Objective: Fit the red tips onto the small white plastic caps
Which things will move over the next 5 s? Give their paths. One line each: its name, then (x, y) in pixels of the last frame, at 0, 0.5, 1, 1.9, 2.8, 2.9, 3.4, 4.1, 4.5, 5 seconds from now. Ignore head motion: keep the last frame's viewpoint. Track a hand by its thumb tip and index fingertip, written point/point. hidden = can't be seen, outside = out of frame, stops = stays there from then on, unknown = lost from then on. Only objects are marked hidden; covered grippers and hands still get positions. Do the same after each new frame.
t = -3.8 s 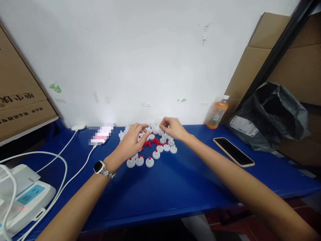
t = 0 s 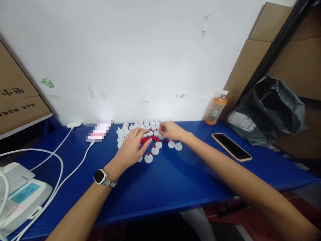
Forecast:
small white plastic cap: hidden hidden hidden (165, 133) (166, 133) (160, 133) (149, 137) (146, 135) (146, 135) (152, 136)
left hand: (152, 141)/(152, 133) (153, 143)/(154, 140) (154, 143)/(155, 142) (152, 142)/(153, 141) (168, 136)/(168, 128) (164, 135)/(164, 131) (153, 141)/(153, 135) (149, 138)/(149, 134) (148, 139)/(149, 135) (154, 141)/(155, 133)
right hand: (162, 133)/(162, 133) (170, 135)/(166, 134) (167, 132)/(167, 131) (166, 131)/(166, 132) (169, 130)/(169, 131) (164, 128)/(164, 129) (162, 139)/(163, 141) (160, 141)/(160, 139) (159, 139)/(159, 140) (155, 131)/(156, 133)

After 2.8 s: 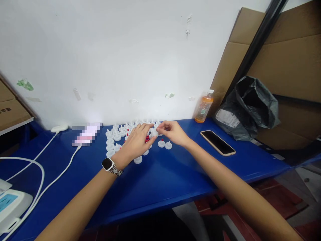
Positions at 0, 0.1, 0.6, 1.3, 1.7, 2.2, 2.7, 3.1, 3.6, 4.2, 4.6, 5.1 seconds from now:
small white plastic cap: (154, 133) (148, 134) (137, 138) (134, 136) (134, 136) (139, 136) (139, 138) (139, 139) (133, 137) (121, 141) hidden hidden
left hand: (156, 136)/(156, 128) (152, 135)/(152, 131) (141, 141)/(142, 136) (137, 139)/(138, 134) (136, 140)/(137, 135) (142, 142)/(143, 134) (143, 143)/(143, 129) (143, 144)/(142, 128) (132, 138)/(130, 122) (111, 143)/(113, 143) (116, 146)/(116, 148) (113, 138)/(116, 140)
right hand: (157, 130)/(157, 131) (152, 128)/(152, 129) (151, 139)/(152, 141) (149, 141)/(150, 139) (149, 139)/(149, 140) (142, 131)/(144, 133) (143, 132)/(142, 134) (139, 134)/(141, 137) (136, 132)/(138, 134) (120, 137)/(119, 139) (119, 138)/(116, 138) (131, 145)/(131, 146)

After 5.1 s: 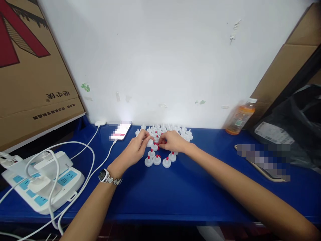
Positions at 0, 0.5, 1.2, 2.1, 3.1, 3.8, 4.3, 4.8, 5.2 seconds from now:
small white plastic cap: (150, 143) (154, 144) (165, 144) (164, 146) stops
small white plastic cap: hidden hidden hidden hidden hidden (198, 153) (200, 152) (162, 138) (154, 141)
left hand: (150, 137)/(151, 139) (162, 146)/(158, 139) (171, 146)/(170, 135) (157, 142)/(155, 142) (156, 145)/(155, 146) (169, 144)/(167, 148) (189, 142)/(185, 146) (163, 141)/(163, 138) (156, 142)/(156, 143)
right hand: (160, 146)/(160, 147) (164, 135)/(165, 134) (168, 136)/(171, 139) (169, 144)/(168, 145) (170, 149)/(169, 149) (190, 138)/(184, 139) (200, 150)/(198, 150) (168, 139)/(166, 139) (162, 155)/(162, 158)

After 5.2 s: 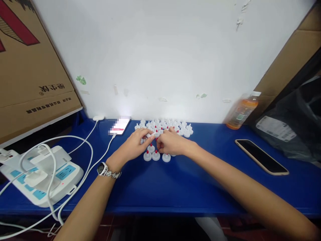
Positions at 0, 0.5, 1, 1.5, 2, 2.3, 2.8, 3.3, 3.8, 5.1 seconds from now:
small white plastic cap: (153, 135) (156, 133) (160, 136) (166, 136) (205, 131) (197, 139) hidden hidden hidden hidden
small white plastic cap: hidden hidden hidden hidden hidden hidden (181, 130) (169, 132) (169, 131) (172, 134)
left hand: (155, 137)/(155, 137) (157, 136)/(156, 137) (163, 142)/(161, 140) (168, 140)/(168, 136) (198, 133)/(195, 122) (188, 132)/(187, 129) (182, 134)/(181, 126) (172, 135)/(173, 129) (173, 136)/(171, 121) (178, 139)/(174, 118)
right hand: (162, 150)/(161, 152) (164, 128)/(165, 127) (164, 129)/(169, 132) (168, 130)/(175, 134) (203, 128)/(208, 132) (193, 134)/(194, 133) (184, 127)/(183, 129) (178, 144)/(179, 144) (175, 123)/(173, 122) (175, 126)/(181, 132)

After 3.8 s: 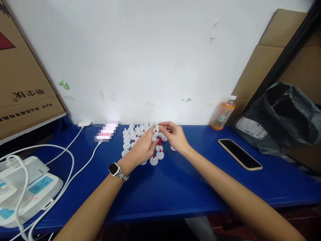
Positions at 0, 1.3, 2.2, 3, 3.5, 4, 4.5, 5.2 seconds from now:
small white plastic cap: (155, 135) (157, 138) (169, 134) hidden hidden hidden hidden hidden
small white plastic cap: hidden hidden (157, 133) (151, 137) (154, 139) (151, 140) (148, 151) (144, 150)
left hand: (158, 140)/(157, 125) (163, 142)/(159, 122) (159, 139)/(161, 134) (154, 140)/(155, 136) (157, 144)/(156, 130) (156, 143)/(154, 127) (132, 131)/(135, 133) (133, 137)/(132, 129)
right hand: (160, 127)/(159, 126) (158, 130)/(165, 136) (170, 132)/(170, 132) (162, 143)/(163, 145) (154, 135)/(158, 138) (151, 135)/(156, 138) (149, 150)/(149, 152) (136, 128)/(137, 129)

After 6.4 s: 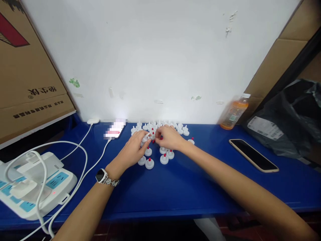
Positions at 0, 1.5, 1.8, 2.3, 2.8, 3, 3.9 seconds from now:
small white plastic cap: (146, 138) (153, 140) (156, 148) (156, 149) (156, 149) (156, 149) hidden
small white plastic cap: hidden hidden hidden (133, 135) (146, 135) (146, 136) (152, 139)
left hand: (151, 139)/(151, 136) (158, 145)/(151, 123) (139, 134)/(140, 132) (129, 133)/(132, 132) (148, 137)/(149, 135) (148, 136)/(150, 136) (156, 144)/(154, 140)
right hand: (158, 139)/(157, 141) (156, 134)/(161, 137) (156, 145)/(158, 146) (135, 143)/(137, 141) (150, 127)/(151, 132) (154, 140)/(155, 141) (156, 132)/(161, 136)

